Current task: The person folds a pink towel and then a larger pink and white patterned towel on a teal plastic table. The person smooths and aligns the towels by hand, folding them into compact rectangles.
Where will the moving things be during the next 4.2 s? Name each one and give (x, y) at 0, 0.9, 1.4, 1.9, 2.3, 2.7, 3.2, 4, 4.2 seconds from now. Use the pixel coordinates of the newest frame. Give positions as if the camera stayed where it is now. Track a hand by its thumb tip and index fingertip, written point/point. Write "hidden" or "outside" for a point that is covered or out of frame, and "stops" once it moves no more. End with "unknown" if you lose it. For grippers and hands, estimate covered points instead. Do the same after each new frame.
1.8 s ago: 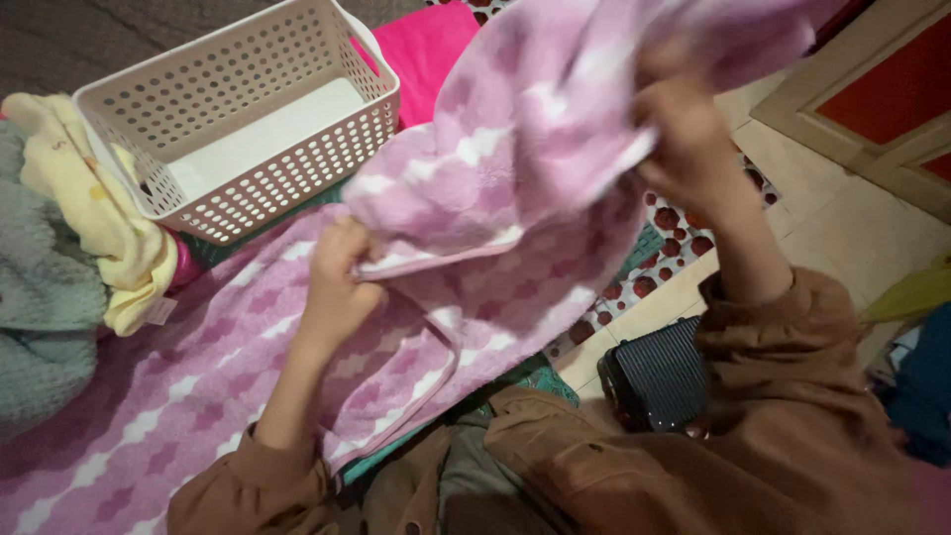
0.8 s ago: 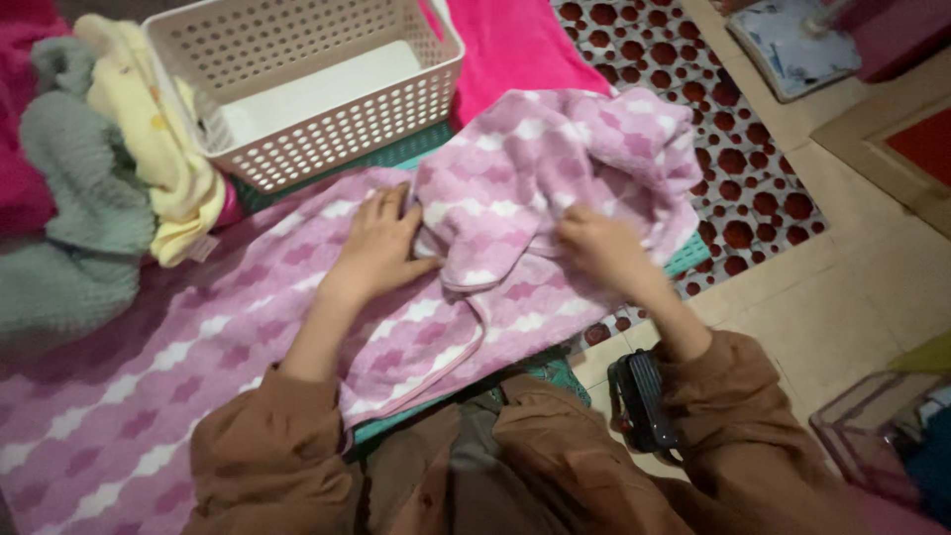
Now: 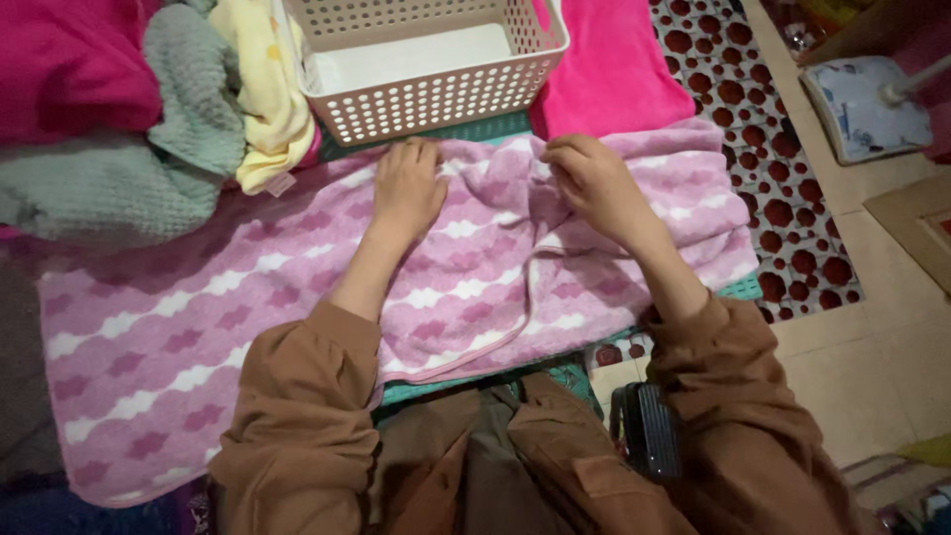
pink and white patterned towel: (409, 282) (408, 278) (388, 284) (381, 291) (382, 292) (382, 304) (378, 298) (354, 325) (363, 319)
left hand: (448, 182)/(441, 164) (451, 197)/(448, 159) (390, 418)/(407, 329) (311, 441)/(311, 425) (297, 446)/(298, 439) (314, 451)/(321, 425) (417, 432)/(417, 412) (98, 477)/(39, 472) (59, 500)/(11, 491)
right hand: (556, 174)/(549, 160) (537, 224)/(528, 209) (570, 272)/(552, 250) (598, 329)/(580, 319) (532, 363)/(527, 344) (521, 379)/(529, 354) (469, 404)/(456, 394) (477, 375)/(469, 307) (455, 390)/(444, 322)

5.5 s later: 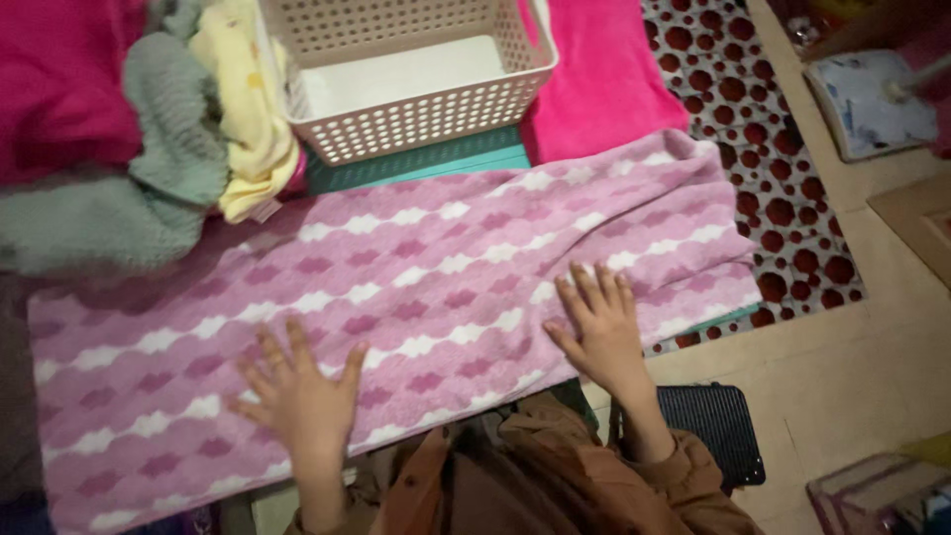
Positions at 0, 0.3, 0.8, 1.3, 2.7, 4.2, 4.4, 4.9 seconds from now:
left hand: (360, 342)/(283, 315) (314, 335)/(230, 313) (233, 354)/(147, 335) (482, 391)/(475, 357) (439, 404)/(435, 392) (379, 346)/(345, 303) (380, 339)/(334, 290) (345, 333)/(324, 293)
right hand: (548, 322)/(563, 272) (518, 327)/(532, 272) (498, 370)/(488, 339) (687, 254)/(692, 238) (475, 400)/(478, 380) (592, 247)/(593, 240) (579, 212)/(565, 184) (560, 203)/(560, 183)

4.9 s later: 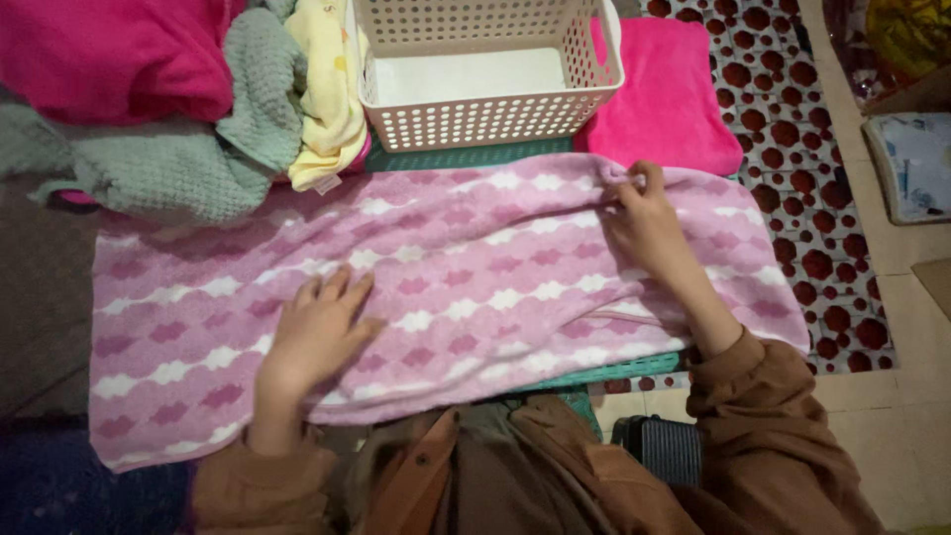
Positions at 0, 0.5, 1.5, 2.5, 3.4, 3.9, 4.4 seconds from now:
pink and white patterned towel: (446, 290) (448, 281) (441, 285) (435, 286) (432, 288) stops
left hand: (384, 310)/(368, 269) (403, 284)/(354, 200) (417, 374)/(418, 361) (422, 394)/(419, 388) (427, 425)/(426, 415) (361, 416)/(370, 403) (395, 441)/(395, 415)
right hand: (612, 212)/(616, 193) (575, 282)/(585, 205) (522, 372)/(535, 364) (534, 363)/(508, 357) (514, 364)/(532, 354) (664, 302)/(666, 293) (644, 380)/(648, 353)

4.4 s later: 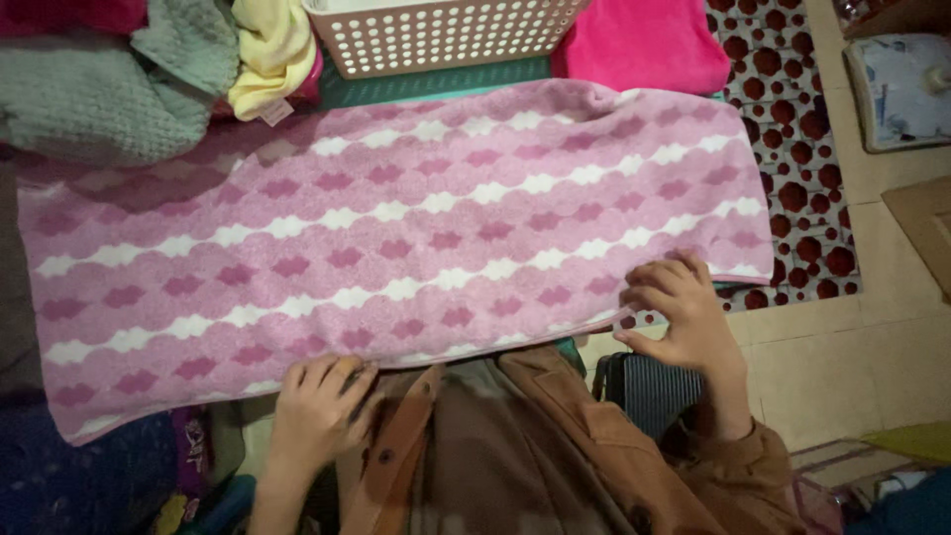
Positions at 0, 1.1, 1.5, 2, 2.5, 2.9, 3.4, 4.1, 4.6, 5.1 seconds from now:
pink and white patterned towel: (398, 238) (408, 244) (409, 244) (401, 251) (412, 237) (414, 230) (428, 233) (445, 229) stops
left hand: (370, 392)/(369, 367) (286, 191)/(240, 160) (162, 206)/(80, 175) (35, 201)/outside (363, 281)/(387, 250) (412, 149)/(408, 102) (404, 149)/(403, 105) (506, 119)/(515, 107) (532, 158)/(527, 143) (525, 152)/(536, 145)
right hand: (623, 325)/(628, 298) (653, 100)/(650, 96) (626, 107)/(636, 103) (588, 154)/(582, 130) (562, 205)/(563, 187) (553, 223)/(561, 167) (554, 251)/(551, 207) (705, 187)/(729, 193) (733, 208)/(744, 182) (833, 192)/(822, 204)

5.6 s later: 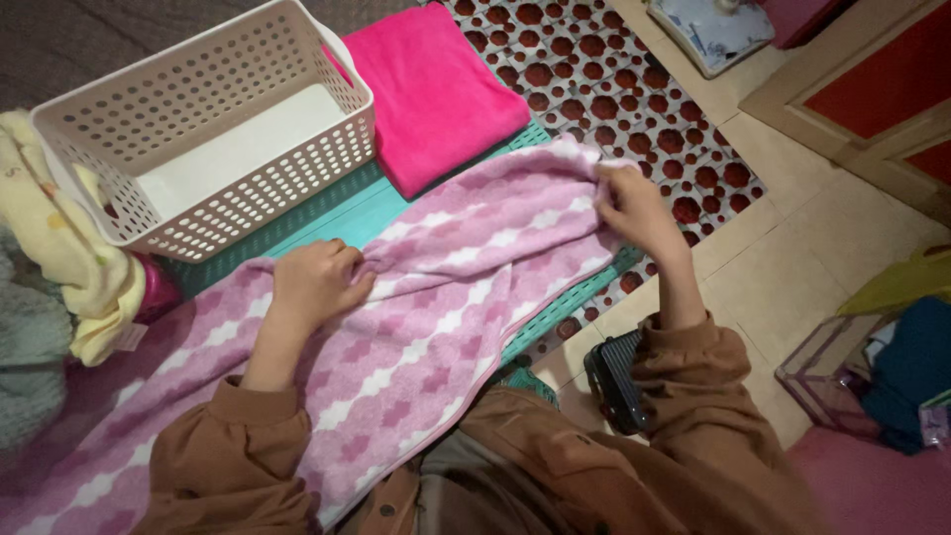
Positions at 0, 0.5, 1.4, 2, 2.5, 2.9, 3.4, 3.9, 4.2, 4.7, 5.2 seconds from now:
pink and white patterned towel: (330, 372) (331, 382) (337, 368) (344, 336) (323, 361) (310, 378) (310, 361) (314, 367) (311, 368) (306, 363) (307, 374)
left hand: (374, 271)/(357, 266) (395, 295)/(385, 283) (356, 252)/(355, 241) (375, 270)/(354, 212) (320, 264)/(297, 235) (298, 270)/(291, 254) (437, 392)/(443, 372) (429, 386)/(428, 379) (420, 370)/(419, 356) (411, 365)/(406, 354) (433, 403)/(428, 389)
right hand: (602, 196)/(600, 172) (635, 228)/(629, 224) (719, 123)/(718, 116) (622, 20)/outside (512, 239)/(493, 197) (508, 237)/(498, 208) (511, 324)/(500, 310) (505, 325)/(509, 314) (484, 318)/(490, 310) (486, 305)/(493, 295) (459, 344)/(467, 339)

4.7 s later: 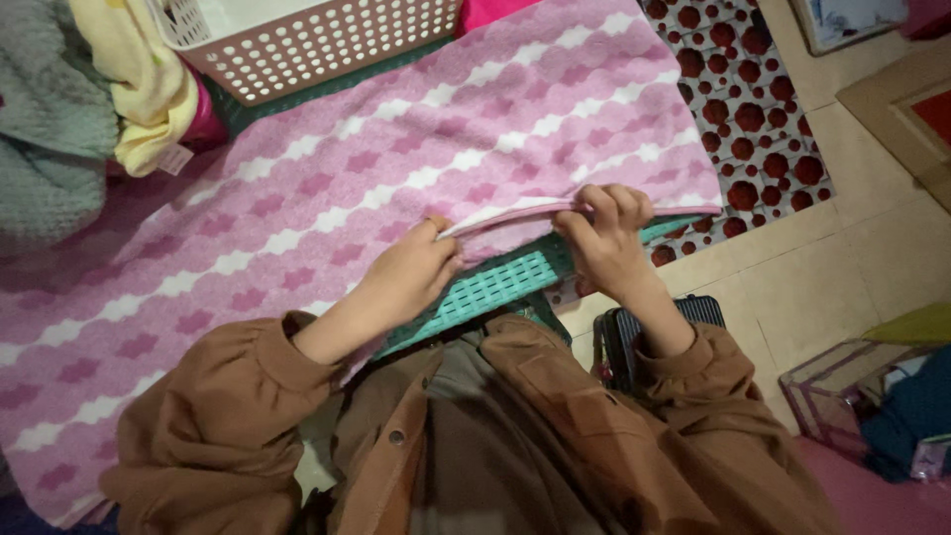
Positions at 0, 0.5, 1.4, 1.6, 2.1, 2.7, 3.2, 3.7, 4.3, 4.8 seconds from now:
pink and white patterned towel: (357, 230) (358, 239) (350, 252) (340, 261) (362, 237) (357, 237) (359, 228) (349, 225) (346, 233) (343, 240)
left hand: (458, 265)/(455, 253) (473, 306)/(473, 290) (451, 378)/(480, 325) (426, 367)/(442, 304) (299, 370)/(309, 313) (209, 243)/(177, 216) (193, 221)/(167, 211) (310, 252)/(268, 190) (315, 357)/(295, 337) (231, 386)/(226, 376)
right hand: (548, 230)/(559, 221) (513, 258)/(522, 255) (666, 229)/(662, 202) (599, 253)/(577, 223) (514, 284)/(467, 269) (517, 174)/(502, 131) (488, 149)/(484, 108) (435, 212)/(411, 156) (475, 296)/(453, 256) (546, 240)/(528, 234)

